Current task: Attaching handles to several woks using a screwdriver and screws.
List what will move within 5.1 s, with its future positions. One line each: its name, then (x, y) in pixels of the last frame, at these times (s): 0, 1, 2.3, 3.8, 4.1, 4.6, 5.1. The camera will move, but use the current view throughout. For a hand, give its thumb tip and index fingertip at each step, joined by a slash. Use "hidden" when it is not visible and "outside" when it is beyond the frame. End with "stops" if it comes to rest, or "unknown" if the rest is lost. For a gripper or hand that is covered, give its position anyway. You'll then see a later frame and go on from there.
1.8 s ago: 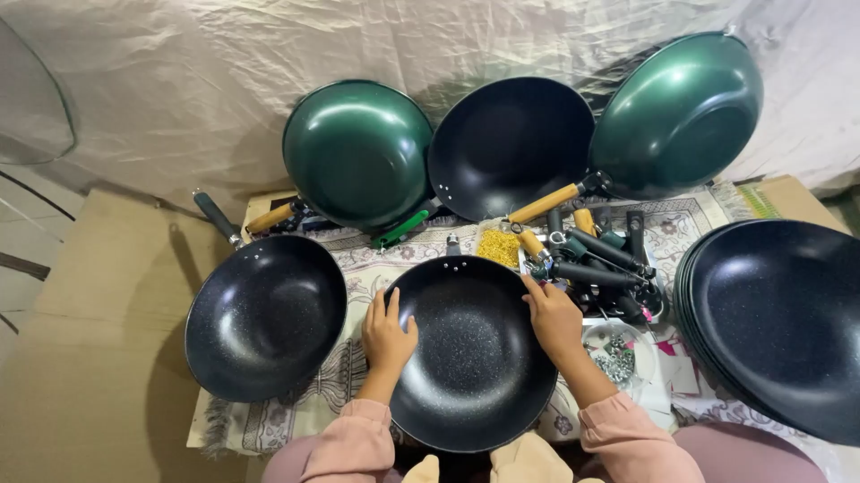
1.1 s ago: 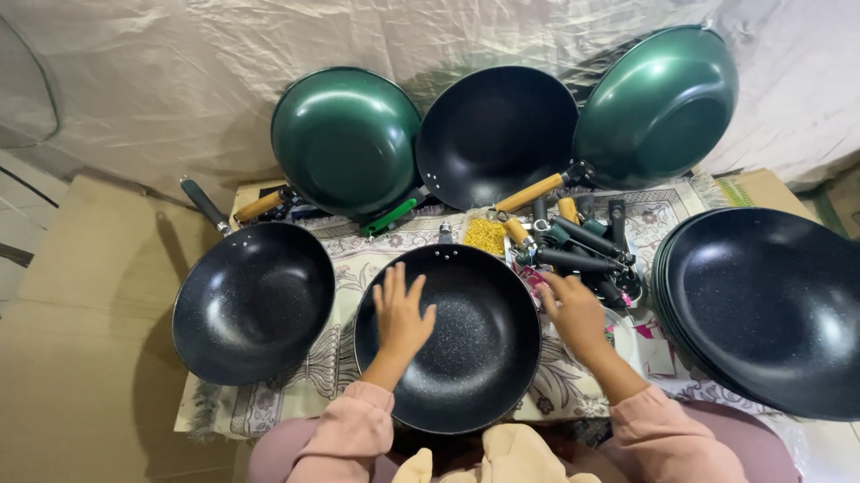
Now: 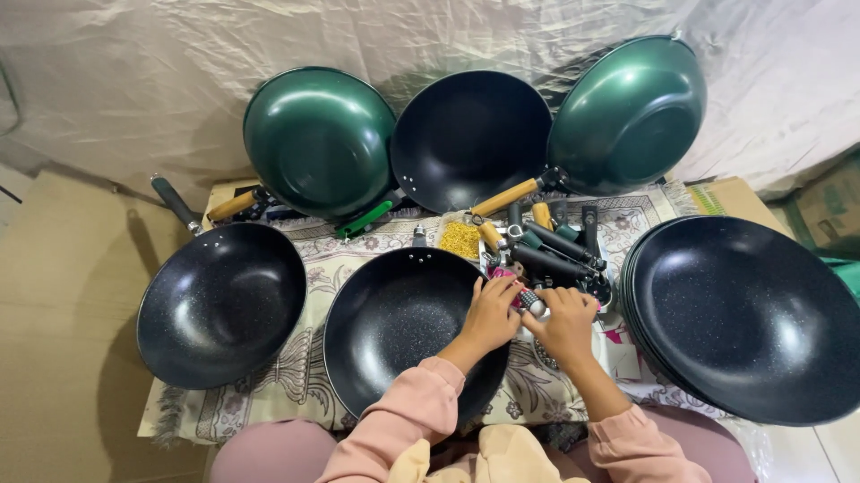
black speckled wok with bare metal bracket: (415, 337) (415, 337) (426, 362) stops
screwdriver with red stars-and-stripes grip: (524, 294) (505, 286) (390, 320) stops
left hand: (510, 312)/(522, 286) (383, 304)/(389, 276) (357, 293)/(358, 290) stops
right hand: (520, 311)/(536, 295) (514, 304)/(498, 290) (393, 345)/(390, 311) (399, 336)/(397, 320) (398, 329)/(407, 315) (404, 336)/(411, 321) (408, 342)/(410, 324)

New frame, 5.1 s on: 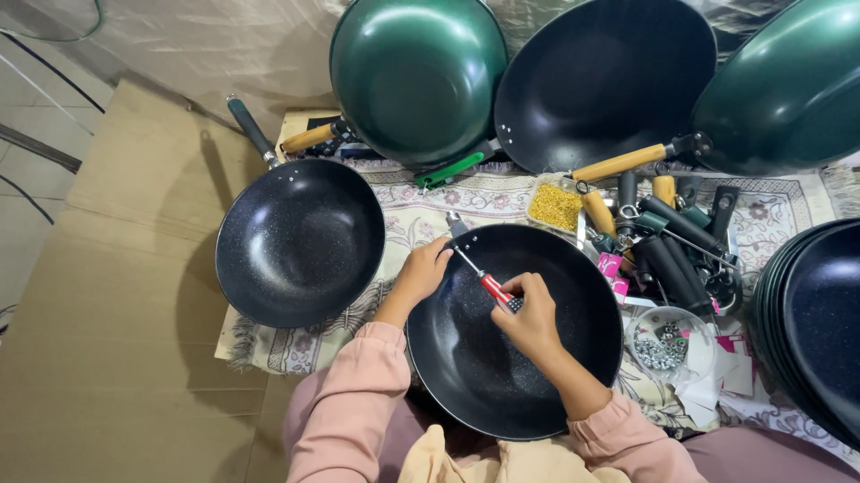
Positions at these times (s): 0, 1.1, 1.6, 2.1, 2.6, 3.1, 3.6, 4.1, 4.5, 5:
left hand: (448, 250)/(451, 242) (447, 251)/(450, 242) (447, 252)/(449, 242) (447, 251)/(449, 241) (448, 250)/(449, 240) (450, 259)/(451, 241) (449, 268)/(454, 244) stops
right hand: (501, 309)/(505, 290) (496, 301)/(501, 282) (498, 307)/(499, 282) (493, 306)/(498, 280) (497, 293)/(499, 280) (502, 299)/(505, 279) (505, 298)/(507, 279) (507, 300)/(506, 280) (505, 302)/(508, 282) (505, 289)/(508, 276)

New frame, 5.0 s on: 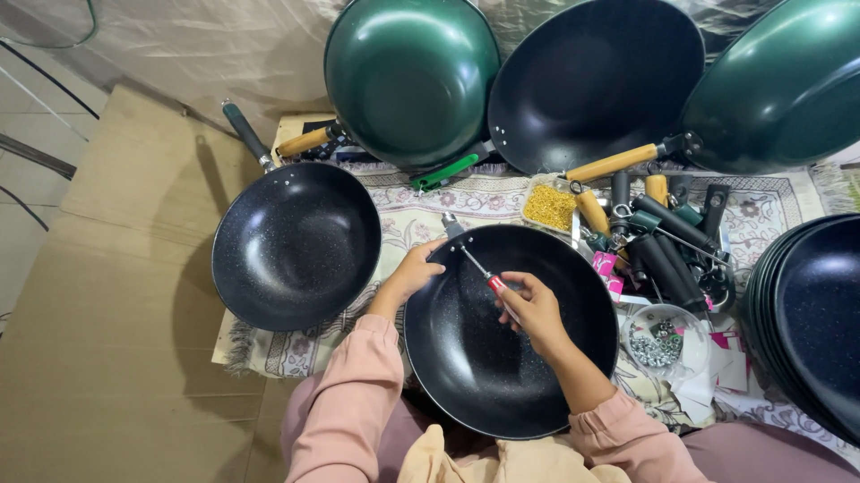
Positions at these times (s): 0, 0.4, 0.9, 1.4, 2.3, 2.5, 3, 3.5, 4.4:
right hand: (501, 288)/(504, 276) (501, 299)/(508, 284) (492, 306)/(508, 289) (488, 307)/(504, 279) (498, 300)/(504, 280) (501, 311)/(510, 286) (508, 301)/(511, 280) (509, 300)/(511, 281) (507, 293)/(514, 275)

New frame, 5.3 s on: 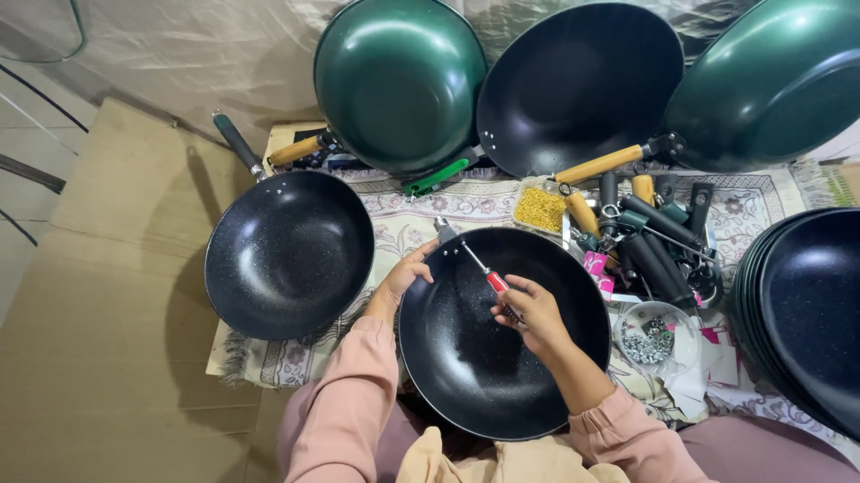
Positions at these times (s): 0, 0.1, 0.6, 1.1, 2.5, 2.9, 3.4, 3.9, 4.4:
black speckled wok with bare metal bracket: (504, 334) (504, 333) (507, 331) (505, 331) (505, 332) (506, 332) (504, 331) (498, 312) (498, 312)
screwdriver with red stars-and-stripes grip: (492, 278) (492, 277) (493, 275) (492, 277) (493, 277) (494, 276) (494, 277) (509, 282) (618, 232)
left hand: (429, 282)/(442, 241) (428, 281)/(441, 240) (431, 280)/(442, 238) (434, 278)/(444, 238) (431, 281)/(443, 239) (432, 282)/(442, 239) (432, 277)/(441, 238) (466, 244)/(456, 208) (610, 253)/(625, 226)
right hand: (500, 294)/(510, 277) (503, 292)/(509, 278) (498, 298)/(508, 285) (502, 288)/(503, 285) (498, 285)/(503, 283) (497, 290)/(503, 284) (504, 281)/(503, 283) (522, 287)/(515, 284) (607, 255)/(617, 232)

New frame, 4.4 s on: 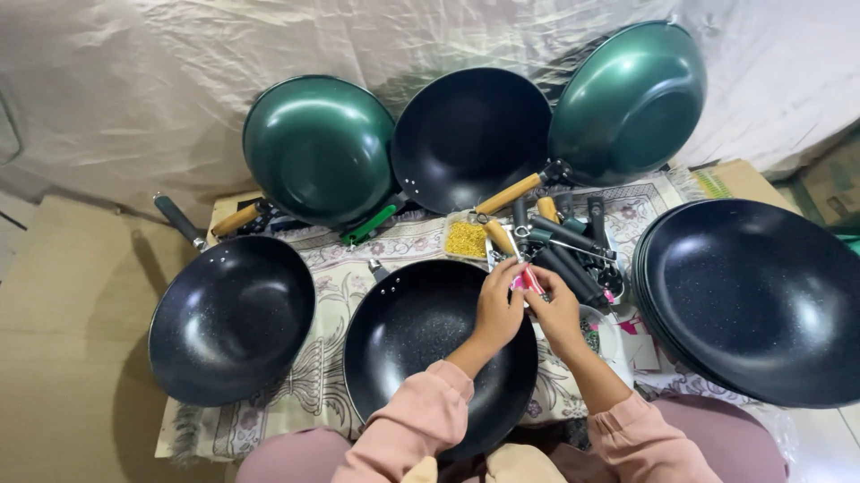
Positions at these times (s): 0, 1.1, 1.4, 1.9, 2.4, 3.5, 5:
black speckled wok with bare metal bracket: (439, 360) (439, 360) (439, 362) (422, 348) (409, 329) (406, 322) (411, 322)
left hand: (521, 290)/(528, 264) (527, 299)/(517, 255) (523, 305)/(473, 266) (516, 370)/(497, 299) (459, 405)/(480, 349) (457, 389)/(461, 366) (566, 276)/(548, 246)
right hand: (522, 292)/(528, 270) (539, 298)/(529, 279) (532, 298)/(522, 290) (507, 310)/(503, 299) (497, 325)/(503, 330) (509, 321)/(511, 299) (565, 287)/(571, 269)

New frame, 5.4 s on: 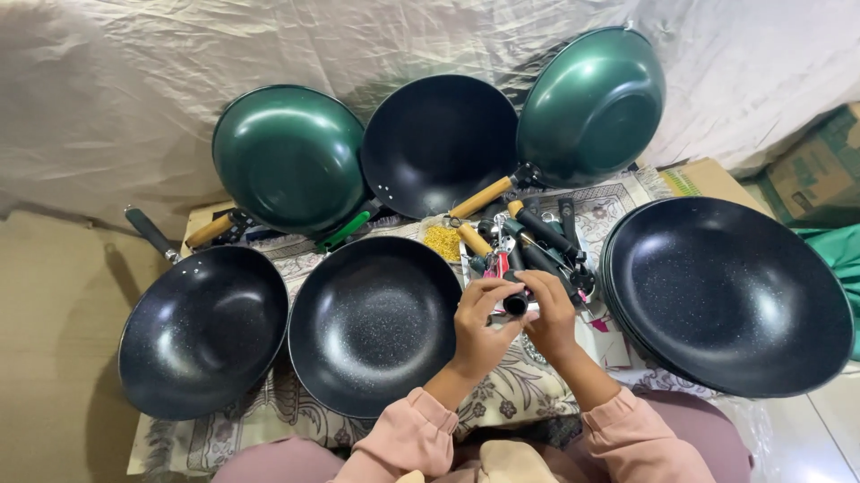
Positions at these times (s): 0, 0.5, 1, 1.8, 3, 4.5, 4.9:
black tubular wok handle: (515, 295) (486, 288) (497, 313) (518, 310) (519, 300) (516, 307) (515, 307)
left hand: (540, 312)/(522, 287) (452, 276)/(440, 271) (480, 298)/(488, 310) (517, 337)/(518, 321) (485, 318)/(486, 300) (483, 324)/(479, 288) (484, 324)/(478, 289)
right hand: (511, 295)/(517, 275) (505, 301)/(516, 279) (491, 322)/(503, 301) (508, 297)/(520, 272) (525, 308)/(516, 289) (520, 314)/(515, 294) (521, 314)/(516, 296)

